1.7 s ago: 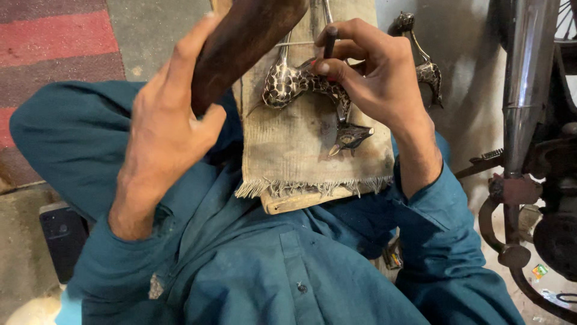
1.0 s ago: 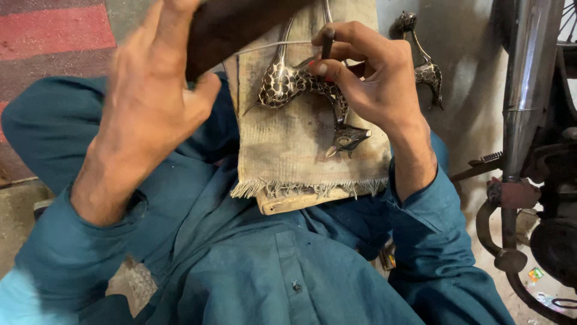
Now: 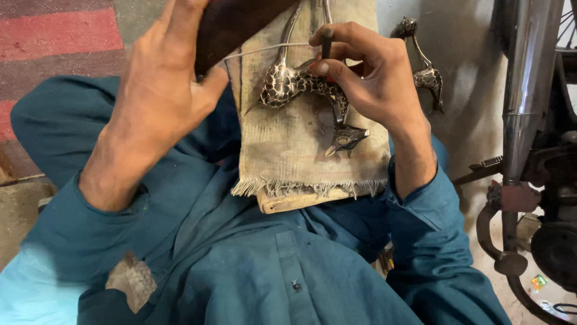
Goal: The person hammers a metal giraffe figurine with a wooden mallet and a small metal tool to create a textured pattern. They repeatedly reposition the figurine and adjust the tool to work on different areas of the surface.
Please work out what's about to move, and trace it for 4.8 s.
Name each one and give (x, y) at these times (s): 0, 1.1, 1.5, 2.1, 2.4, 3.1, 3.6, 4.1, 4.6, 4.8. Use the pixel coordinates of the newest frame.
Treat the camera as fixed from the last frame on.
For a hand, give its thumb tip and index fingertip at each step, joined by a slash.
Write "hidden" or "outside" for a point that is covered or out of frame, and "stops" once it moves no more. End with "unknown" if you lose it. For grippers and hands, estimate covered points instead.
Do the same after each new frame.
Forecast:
dark wooden mallet: (225, 29) (208, 107) (229, 89) (194, 92) (209, 81) (216, 56) (228, 79) (211, 70) (235, 80) (233, 79)
small metal punch: (325, 49) (322, 62) (318, 67) (306, 72) (315, 59) (309, 50) (316, 63) stops
left hand: (209, 61)/outside (226, 144)/(195, 96) (226, 128)/(203, 74) (214, 122)/(190, 69) (206, 118)/(190, 60) (201, 93)/(192, 25) (212, 110)/(209, 54) (212, 107)/(207, 53) (214, 111)/(222, 45) (215, 113)/(217, 46)
right hand: (322, 62)/(320, 34) (319, 75)/(312, 50) (316, 79)/(309, 60) (310, 86)/(305, 61) (317, 71)/(309, 51) (308, 62)/(306, 45) (314, 76)/(310, 59) (316, 73)/(308, 56) stops

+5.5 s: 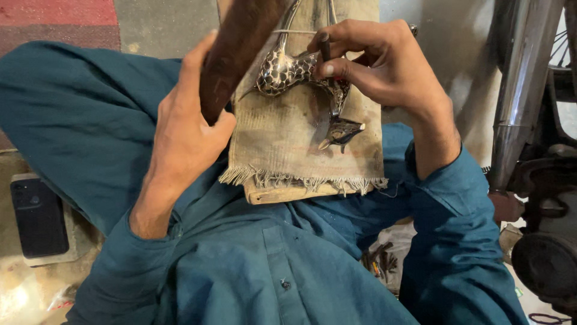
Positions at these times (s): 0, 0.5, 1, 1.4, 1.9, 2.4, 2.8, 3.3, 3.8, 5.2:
dark wooden mallet: (230, 61) (232, 64) (215, 48) (222, 38) (242, 44) (233, 28) (236, 24) (235, 38) (248, 55) (245, 24)
small metal punch: (325, 52) (328, 50) (326, 51) (322, 47) (329, 51) (328, 48) (328, 49) (343, 45) (338, 51) (337, 48)
left hand: (226, 105)/(204, 31) (213, 103)/(213, 36) (218, 84)/(202, 11) (209, 76)/(214, 3) (213, 73)/(224, 6) (214, 67)/outside (216, 67)/outside (215, 79)/(216, 7) (232, 103)/(228, 26) (225, 66)/outside
right hand: (322, 67)/(316, 41) (327, 66)/(322, 39) (326, 63)/(320, 39) (319, 58)/(316, 32) (325, 60)/(319, 36) (326, 60)/(320, 34) (326, 62)/(322, 41) (336, 60)/(332, 40) (336, 65)/(329, 49) (335, 59)/(333, 35)

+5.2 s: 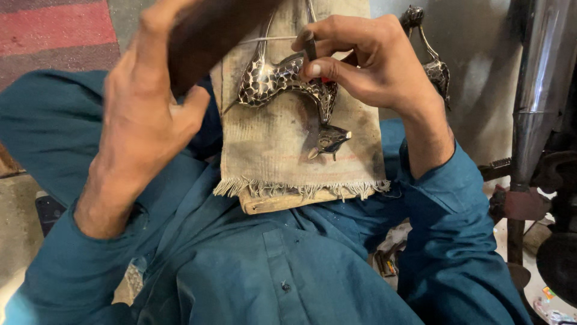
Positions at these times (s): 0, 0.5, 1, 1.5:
dark wooden mallet: (203, 41) (212, 42) (194, 27) (207, 34)
left hand: (193, 84)/(198, 14) (189, 70)/(191, 0) (188, 67)/outside (182, 57)/outside
right hand: (311, 64)/(306, 38) (308, 63)/(310, 50) (308, 66)/(301, 44) (310, 68)/(313, 56)

